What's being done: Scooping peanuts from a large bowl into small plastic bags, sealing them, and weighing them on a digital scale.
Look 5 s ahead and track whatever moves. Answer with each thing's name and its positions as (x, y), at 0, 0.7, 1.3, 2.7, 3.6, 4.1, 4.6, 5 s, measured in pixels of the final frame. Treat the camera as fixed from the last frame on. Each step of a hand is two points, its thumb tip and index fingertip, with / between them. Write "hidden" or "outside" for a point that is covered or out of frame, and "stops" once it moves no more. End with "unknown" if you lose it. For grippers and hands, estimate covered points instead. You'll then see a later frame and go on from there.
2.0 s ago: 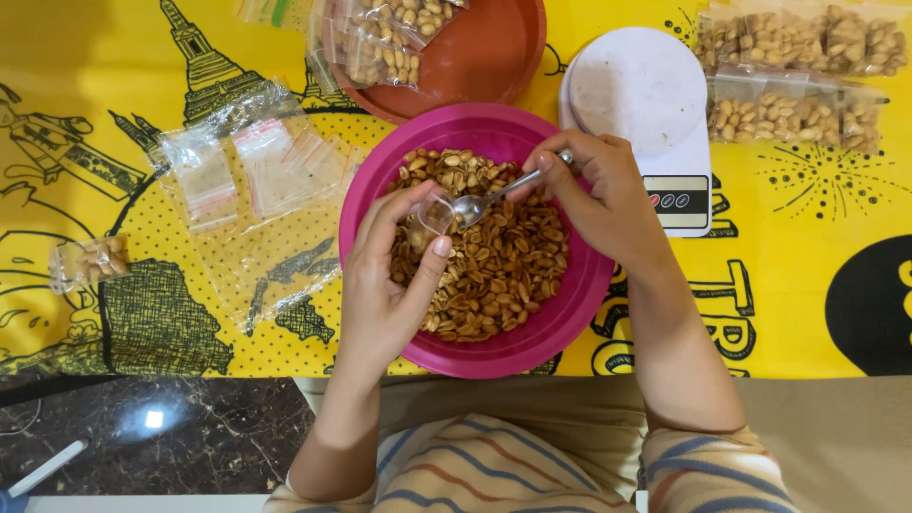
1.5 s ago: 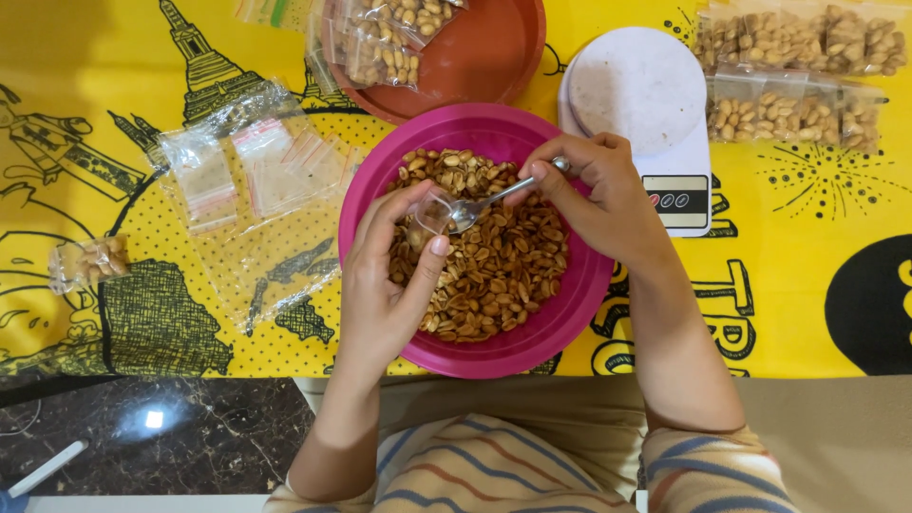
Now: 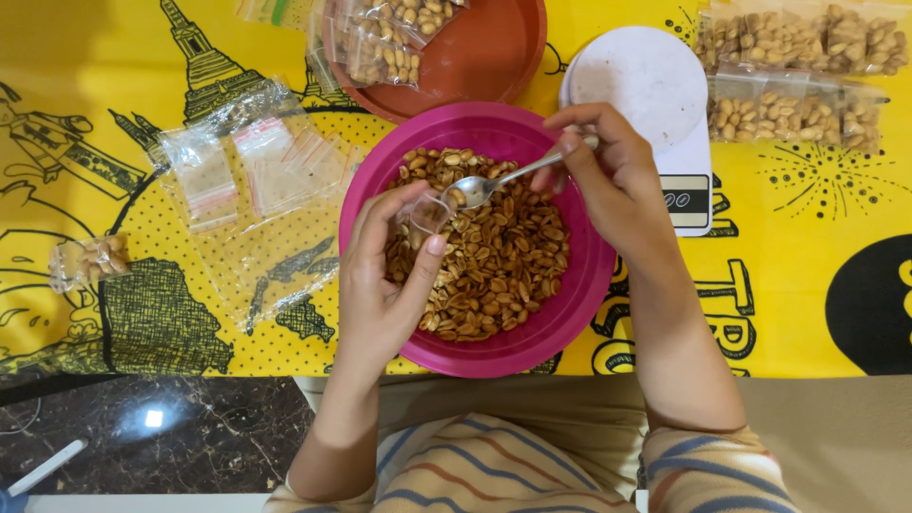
metal spoon: (516, 174) (549, 182) (540, 158) (508, 166) (522, 173) (519, 178) (511, 176) (516, 164)
small clear zip bag of peanuts: (420, 224) (440, 230) (422, 222) stops
left hand: (438, 236)/(424, 184) (463, 247)/(445, 196) (434, 233)/(423, 183) stops
right hand: (562, 137)/(541, 126) (626, 155)/(587, 166) (574, 136)/(555, 145) (528, 162)/(512, 166) (563, 148)/(535, 154) (560, 148)/(527, 151) (544, 157)/(514, 154) (555, 146)/(522, 143)

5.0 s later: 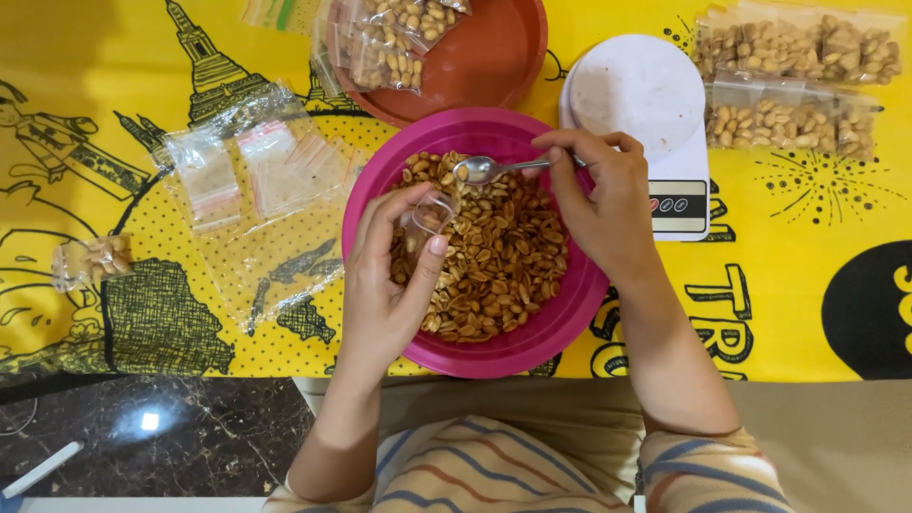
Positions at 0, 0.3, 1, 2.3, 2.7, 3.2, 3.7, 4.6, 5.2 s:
metal spoon: (516, 167) (504, 174) (503, 184) (538, 181) (537, 185) (541, 192) (545, 208) (519, 204) (520, 203)
small clear zip bag of peanuts: (425, 224) (425, 223) (423, 222) (454, 241) (441, 230) stops
left hand: (436, 237)/(426, 185) (437, 236)/(427, 186) (436, 235)/(425, 185) (468, 259)/(463, 210) (452, 245)/(450, 197) (449, 246)/(444, 198) (449, 246)/(444, 198) (460, 245)/(458, 201) (453, 245)/(459, 200)
right hand: (554, 150)/(522, 146) (538, 162)/(511, 159) (539, 160)/(513, 166) (587, 135)/(559, 122) (583, 140)/(555, 128) (585, 143)/(555, 135) (580, 152)/(550, 162) (545, 166)/(516, 165) (549, 164)/(518, 161)

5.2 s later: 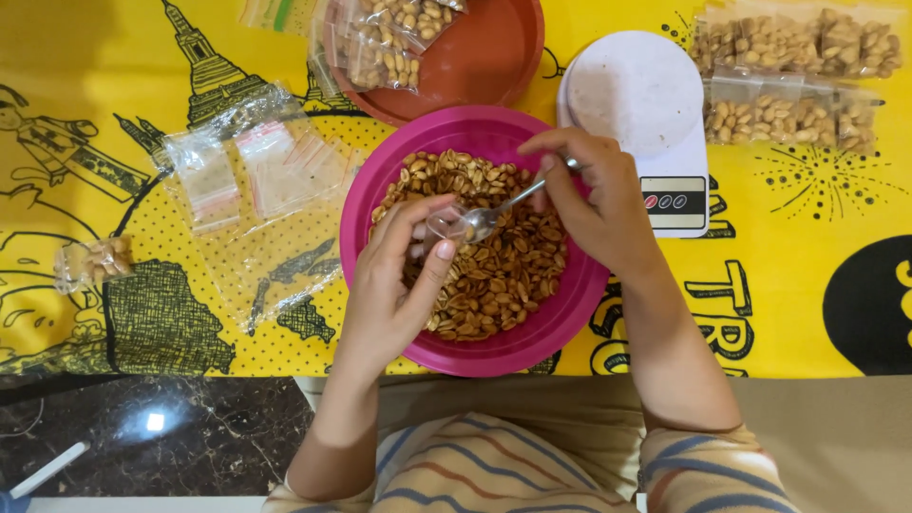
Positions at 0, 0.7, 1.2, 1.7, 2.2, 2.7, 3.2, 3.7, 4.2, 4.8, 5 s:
metal spoon: (514, 200) (519, 206) (516, 209) (520, 201) (563, 163) (546, 194) (556, 158) (513, 160) (510, 157) (517, 177) (521, 176)
small clear zip bag of peanuts: (440, 228) (447, 229) (449, 226) (439, 225) (445, 234) (443, 237) (435, 225) (418, 219) stops
left hand: (447, 241)/(453, 196) (451, 241)/(457, 201) (453, 241)/(456, 203) (445, 239)/(445, 192) (463, 252)/(455, 202) (464, 254)/(454, 203) (447, 242)/(440, 191) (426, 235)/(421, 185) stops
right hand: (543, 160)/(512, 157) (547, 166)/(515, 166) (543, 169)/(506, 170) (549, 159)/(514, 151) (627, 116)/(602, 111) (603, 185)/(570, 183) (620, 136)/(587, 139) (529, 154)/(507, 159) (540, 147)/(512, 153) (538, 148)/(519, 171) (548, 139)/(528, 161)

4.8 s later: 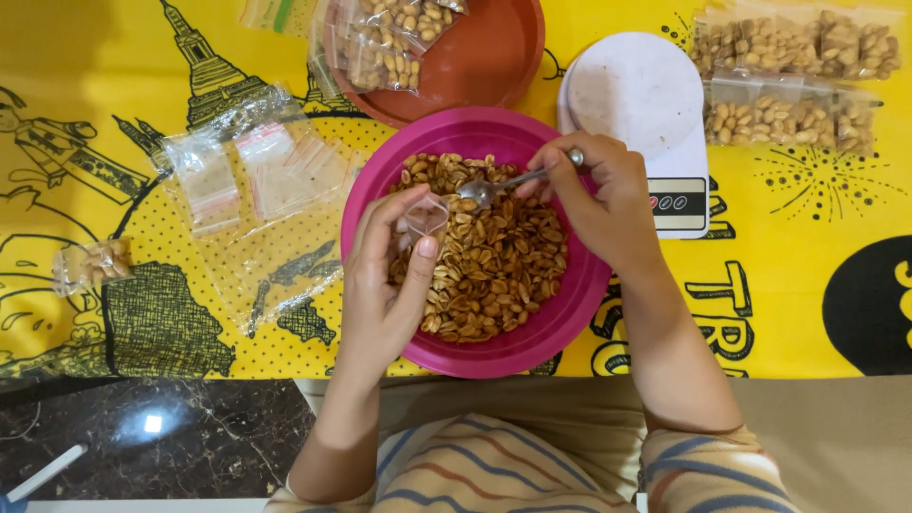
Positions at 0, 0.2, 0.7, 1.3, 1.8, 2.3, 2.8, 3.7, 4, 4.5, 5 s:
metal spoon: (520, 180) (525, 178) (562, 179) (559, 185) (549, 189) (547, 180) stops
small clear zip bag of peanuts: (420, 222) (425, 222) (441, 231) (438, 233) (429, 266) (423, 268) (455, 242) (644, 114) (651, 104) stops
left hand: (425, 238)/(425, 188) (430, 239)/(425, 188) (458, 251)/(440, 197) (456, 249)/(437, 195) (464, 265)/(450, 230) (464, 280)/(440, 234) (470, 263)/(450, 210) (463, 256)/(460, 211) stops
right hand: (541, 150)/(522, 173) (551, 141)/(531, 163) (648, 154)/(600, 175) (647, 181)/(590, 186) (557, 140)/(551, 138) (466, 335)/(474, 289) (473, 268)/(458, 250) (693, 89)/(695, 96) (681, 85)/(690, 51) (746, 85)/(743, 66) (735, 89)/(732, 72)

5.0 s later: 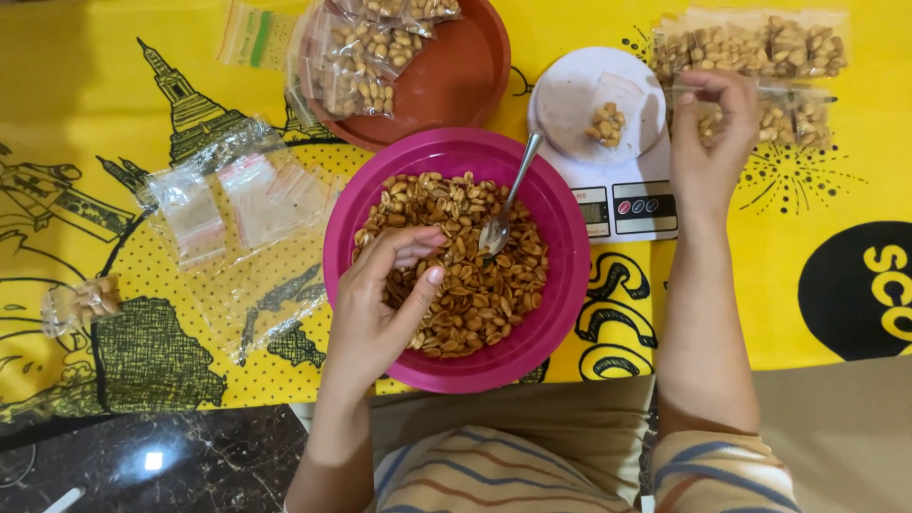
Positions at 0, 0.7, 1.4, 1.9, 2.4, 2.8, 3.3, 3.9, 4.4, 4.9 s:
small clear zip bag of peanuts: (611, 115) (603, 120) (604, 130) (627, 121) (612, 112) (571, 110) (437, 101) (436, 110) (433, 116) (433, 119)
left hand: (439, 271)/(437, 231) (442, 273)/(440, 234) (443, 272)/(444, 235) (466, 211)/(474, 176) (393, 81)/(443, 87) (406, 81)/(408, 63) (431, 97)/(427, 65) (439, 108)/(441, 92) (450, 115)/(449, 107) (447, 124)/(445, 118)
right hand: (688, 94)/(683, 80) (605, 121)/(631, 81) (639, 108)/(644, 84) (647, 98)/(662, 80) (630, 102)/(637, 88) (588, 97)/(589, 96) (459, 98)/(453, 83) (451, 109)/(451, 97) (452, 115)/(453, 108) (446, 118)/(447, 114)

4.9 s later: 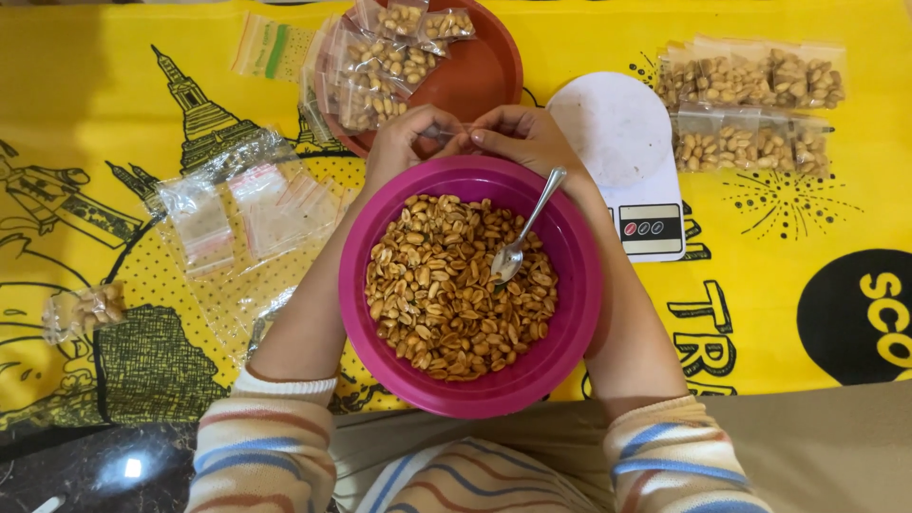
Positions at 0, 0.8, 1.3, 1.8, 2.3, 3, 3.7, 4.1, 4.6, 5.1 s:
small clear zip bag of peanuts: (453, 138) (464, 117) (464, 119) (464, 123) (460, 125) (459, 132) (466, 130) (476, 120) stops
left hand: (466, 143)/(464, 137) (460, 125)/(465, 126) (459, 127)/(460, 128) (471, 143)/(469, 131) (469, 143)/(466, 137) (469, 152)/(467, 138) (470, 155)/(468, 133) (470, 150)/(465, 117) (465, 153)/(470, 123) (467, 145)/(467, 124)
right hand: (465, 137)/(465, 132) (482, 110)/(478, 104) (473, 126)/(473, 131) (473, 130)/(467, 120) (477, 122)/(474, 115) (475, 120)/(473, 121) (477, 118)/(475, 116) (501, 97)/(495, 105) (508, 93)/(502, 101) (507, 91)/(494, 84)

